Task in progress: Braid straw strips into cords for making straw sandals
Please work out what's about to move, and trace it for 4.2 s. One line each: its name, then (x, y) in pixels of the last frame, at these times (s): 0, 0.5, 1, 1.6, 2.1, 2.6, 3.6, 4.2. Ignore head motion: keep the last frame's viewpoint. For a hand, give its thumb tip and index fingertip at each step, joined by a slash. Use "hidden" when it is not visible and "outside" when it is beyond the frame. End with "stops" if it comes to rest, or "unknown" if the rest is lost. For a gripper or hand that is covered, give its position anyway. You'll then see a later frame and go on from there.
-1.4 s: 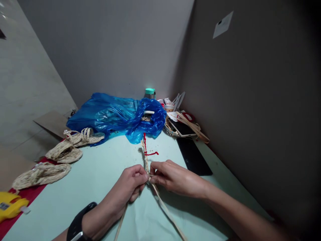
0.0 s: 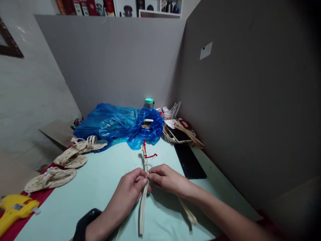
braided straw cord: (146, 167) (145, 169) (145, 168) (145, 167) (145, 170) (142, 169) (143, 173) (144, 168)
left hand: (150, 177)/(149, 181) (146, 192)/(153, 194) (143, 178)/(145, 182) (150, 177)/(150, 184) (148, 178)/(152, 190) (148, 179)/(151, 186) (147, 201)/(152, 207) (149, 175)/(150, 179)
right hand: (148, 177)/(152, 187) (150, 182)/(151, 190) (144, 178)/(148, 190) (151, 181)/(151, 192) (152, 199)/(148, 200) (142, 177)/(146, 189) (145, 182)/(146, 194) (145, 180)/(144, 192)

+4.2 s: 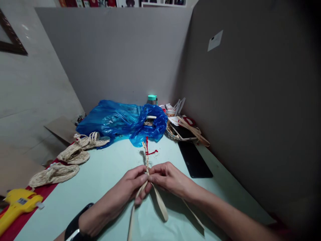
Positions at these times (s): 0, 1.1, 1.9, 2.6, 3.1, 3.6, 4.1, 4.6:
left hand: (153, 172)/(154, 177) (152, 178)/(153, 180) (147, 182)/(147, 182) (150, 178)/(149, 185) (156, 175)/(153, 178) (156, 183)/(153, 189) (152, 180)/(151, 190) (154, 182)/(152, 187)
right hand: (148, 177)/(147, 189) (147, 184)/(161, 195) (151, 180)/(158, 193) (150, 180)/(154, 192) (152, 183)/(155, 194) (157, 184)/(165, 192) (157, 203)/(156, 209) (148, 191)/(150, 191)

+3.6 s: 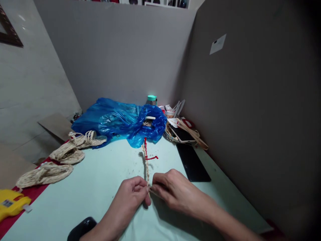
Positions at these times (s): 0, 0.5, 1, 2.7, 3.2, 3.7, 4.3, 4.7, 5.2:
pale straw strip: hidden hidden hidden (193, 129) (188, 116) (178, 135) (153, 187) (151, 190) (150, 192)
right hand: (155, 189)/(163, 197) (154, 209)/(152, 216) (145, 196)/(147, 196) (182, 119)/(184, 115) (183, 110)/(185, 108) (170, 119)/(169, 121) (150, 168)/(154, 166) (148, 176)/(150, 175) (158, 217)/(156, 207)

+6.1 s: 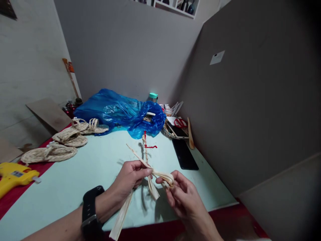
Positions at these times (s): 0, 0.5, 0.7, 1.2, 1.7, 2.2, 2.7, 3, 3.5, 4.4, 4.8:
pale straw strip: (152, 172) (153, 174) (152, 174) (150, 169) (153, 171) (153, 173) (152, 175) (154, 177) (150, 177) (156, 166) (162, 162)
thin split straw strip: hidden hidden hidden hidden hidden hidden hidden (163, 163) (213, 113) (184, 138) (184, 138)
left hand: (154, 169)/(152, 173) (153, 169)/(150, 172) (153, 169)/(150, 172) (153, 167)/(151, 172) (156, 170)/(154, 173) (155, 170)/(156, 173) (154, 174)/(155, 173) (155, 175)/(154, 177) (154, 176)/(153, 177) (156, 177)/(155, 177) (158, 176)/(155, 178)
right hand: (166, 179)/(169, 186) (206, 209)/(209, 223) unknown

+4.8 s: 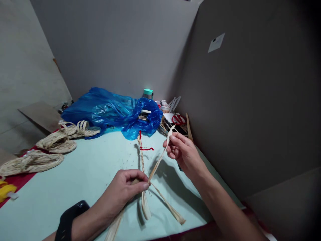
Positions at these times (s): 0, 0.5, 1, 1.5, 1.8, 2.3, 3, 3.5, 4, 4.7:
braided straw cord: (142, 163) (141, 166) (140, 166) (140, 166) (139, 165) (140, 166) (138, 167) (138, 168) (139, 167) (142, 167)
pale straw strip: (156, 167) (165, 200) (152, 189) (151, 217) (144, 220) (139, 219) (137, 228) (141, 235) outside hidden
left hand: (151, 184)/(149, 185) (148, 179)/(147, 162) (146, 175)/(146, 166) (146, 177)/(146, 166) (145, 176)/(145, 161) (145, 176)/(141, 163) (141, 179)/(141, 171) (134, 183)/(133, 194) (134, 215)/(146, 195) (150, 188)/(149, 191)
right hand: (170, 134)/(170, 140) (156, 178)/(161, 187) (150, 193)/(152, 200) (150, 188)/(153, 189) (142, 179)/(142, 181) (142, 179)/(143, 184) (138, 179)/(140, 189) (138, 178)/(140, 186) (141, 180)/(141, 185) (143, 179)/(142, 188)

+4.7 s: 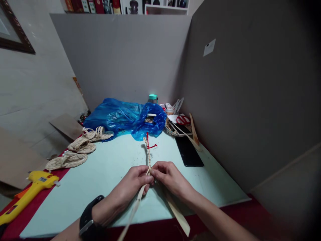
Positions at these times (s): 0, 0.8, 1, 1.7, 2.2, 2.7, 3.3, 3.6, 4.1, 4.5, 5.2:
left hand: (157, 178)/(156, 180) (155, 173)/(151, 184) (154, 172)/(157, 179) (153, 171)/(155, 169) (152, 172)/(149, 165) (147, 174)/(148, 183) (149, 193)/(159, 194) (151, 180)/(152, 183) (155, 177)/(155, 181) (154, 174)/(153, 180) (151, 173)/(152, 176)
right hand: (150, 170)/(150, 178) (166, 183)/(159, 184) (160, 189)/(151, 186) (147, 170)/(145, 167) (152, 173)/(152, 182) (153, 171)/(153, 177) (151, 175)/(149, 180) (151, 175)/(150, 179) (155, 172)/(152, 178) (159, 177)/(160, 183) (150, 170)/(149, 174)

